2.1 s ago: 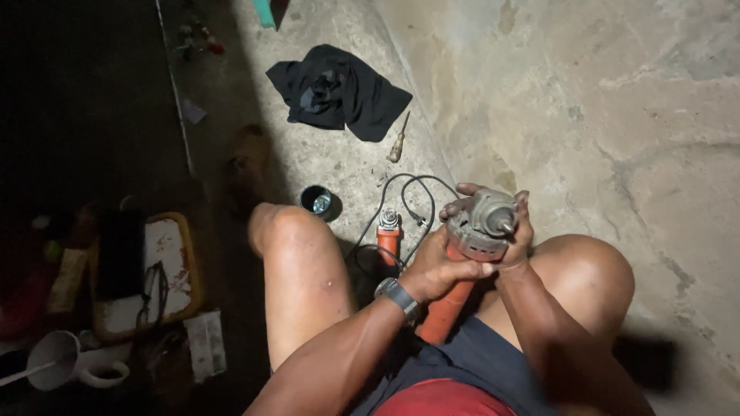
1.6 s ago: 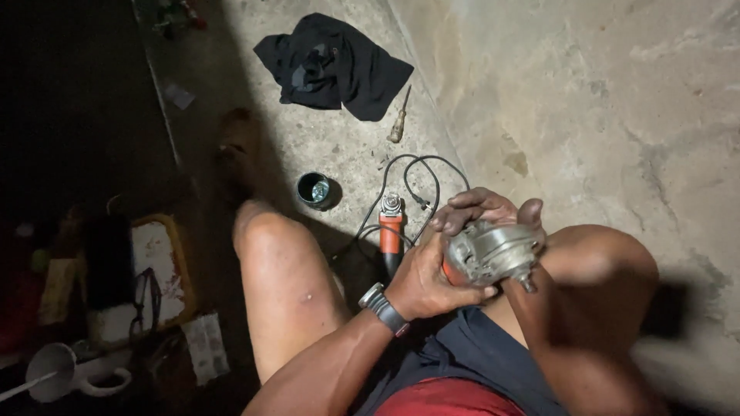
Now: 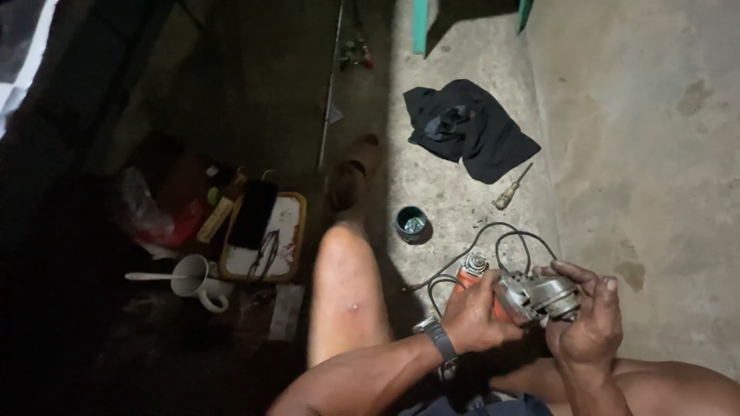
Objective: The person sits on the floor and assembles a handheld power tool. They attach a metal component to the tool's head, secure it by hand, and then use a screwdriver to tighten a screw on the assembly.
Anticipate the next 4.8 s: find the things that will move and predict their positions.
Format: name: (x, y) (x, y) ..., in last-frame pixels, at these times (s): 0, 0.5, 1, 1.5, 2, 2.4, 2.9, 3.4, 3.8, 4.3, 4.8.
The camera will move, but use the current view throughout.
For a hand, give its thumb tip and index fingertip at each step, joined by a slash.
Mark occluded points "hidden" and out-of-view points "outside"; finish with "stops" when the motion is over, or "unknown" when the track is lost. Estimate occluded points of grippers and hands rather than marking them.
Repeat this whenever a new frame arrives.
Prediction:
large orange angle grinder with metal head: (523, 298) (516, 289) (494, 309) (481, 304) (391, 256) (404, 283) (352, 340) (372, 329) (405, 262) (446, 285) (496, 271)
small metal screw: hidden hidden hidden hidden hidden hidden hidden hidden hidden (546, 210) (595, 233)
left hand: (521, 332)/(503, 275) (522, 329)/(499, 277) (516, 322)/(517, 285) (496, 307)/(502, 290) (395, 239)/(404, 231) (412, 276)/(421, 269) (356, 175)/(341, 180) (347, 166)/(340, 181) (397, 234)/(398, 243) (464, 268)/(465, 251) (516, 260)/(514, 255)
right hand: (610, 281)/(559, 267) (610, 286)/(559, 248) (578, 280)/(542, 253) (562, 283)/(533, 255) (534, 250)/(538, 244) (499, 251)/(497, 246) (476, 221)/(475, 212) (476, 221)/(476, 221) (506, 197)/(505, 200) (552, 214)/(559, 204) (599, 242)/(606, 229)

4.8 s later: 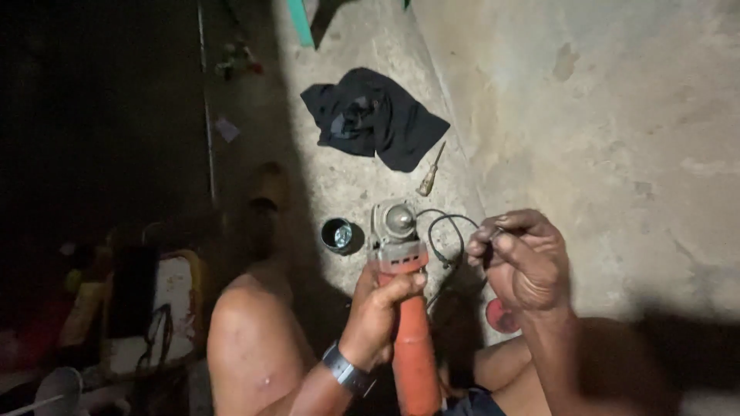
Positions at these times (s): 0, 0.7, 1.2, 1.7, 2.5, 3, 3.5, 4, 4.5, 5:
large orange angle grinder with metal head: (406, 298) (390, 303) (405, 307) (415, 307) (417, 293) (413, 291) (416, 285) stops
small metal screw: (495, 232) (482, 258) (463, 257) (450, 252) (448, 260) (440, 253) (447, 246) stops
left hand: (424, 281)/(421, 275) (406, 304)/(411, 282) (421, 307)/(419, 286) (437, 318)/(412, 287) (441, 317)/(407, 280) (436, 313)/(396, 282) (440, 309)/(399, 273) stops
right hand: (501, 241)/(505, 226) (487, 264)/(488, 259) (471, 257)/(467, 254) (452, 258)/(457, 251) (450, 276)/(454, 265) (443, 258)/(444, 246) (450, 252)/(458, 251) (455, 252)/(458, 250) (454, 248)/(460, 243) (453, 250)/(454, 246)

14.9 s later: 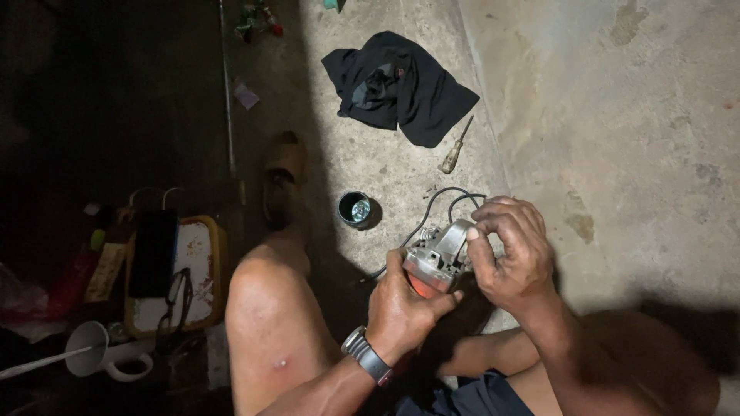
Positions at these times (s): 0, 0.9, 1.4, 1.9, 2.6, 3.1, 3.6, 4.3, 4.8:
right hand: (475, 229)/(480, 233) (474, 233)/(476, 234) (473, 239)/(477, 233) (474, 236)/(477, 234) (469, 239)/(473, 234) (472, 236)/(475, 235) (470, 235)/(473, 234) (468, 239)/(471, 236) (465, 243)/(471, 238)

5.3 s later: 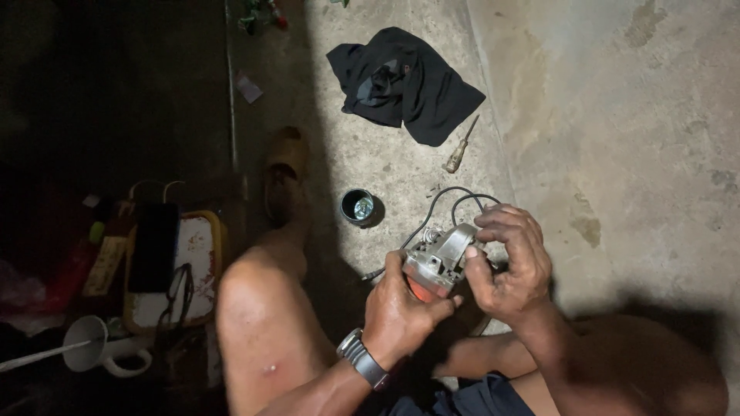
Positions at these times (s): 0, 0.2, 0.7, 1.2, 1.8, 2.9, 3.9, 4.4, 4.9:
large orange angle grinder with metal head: (431, 274) (432, 275) (430, 273) (429, 273) (430, 273) (432, 275) (411, 284) (389, 276) (354, 272)
left hand: (459, 302)/(411, 263) (457, 302)/(412, 265) (457, 301)/(410, 265) (457, 301)/(409, 263) (455, 302)/(409, 262) (456, 301)/(410, 264) (445, 284)/(403, 256) (422, 257)/(381, 230) (373, 246)/(349, 221)
right hand: (476, 245)/(481, 239) (478, 240)/(478, 238) (476, 242)/(478, 239) (476, 241)/(479, 238) (477, 242)/(479, 239) (476, 240)/(477, 241) (624, 392)/(736, 364) unknown

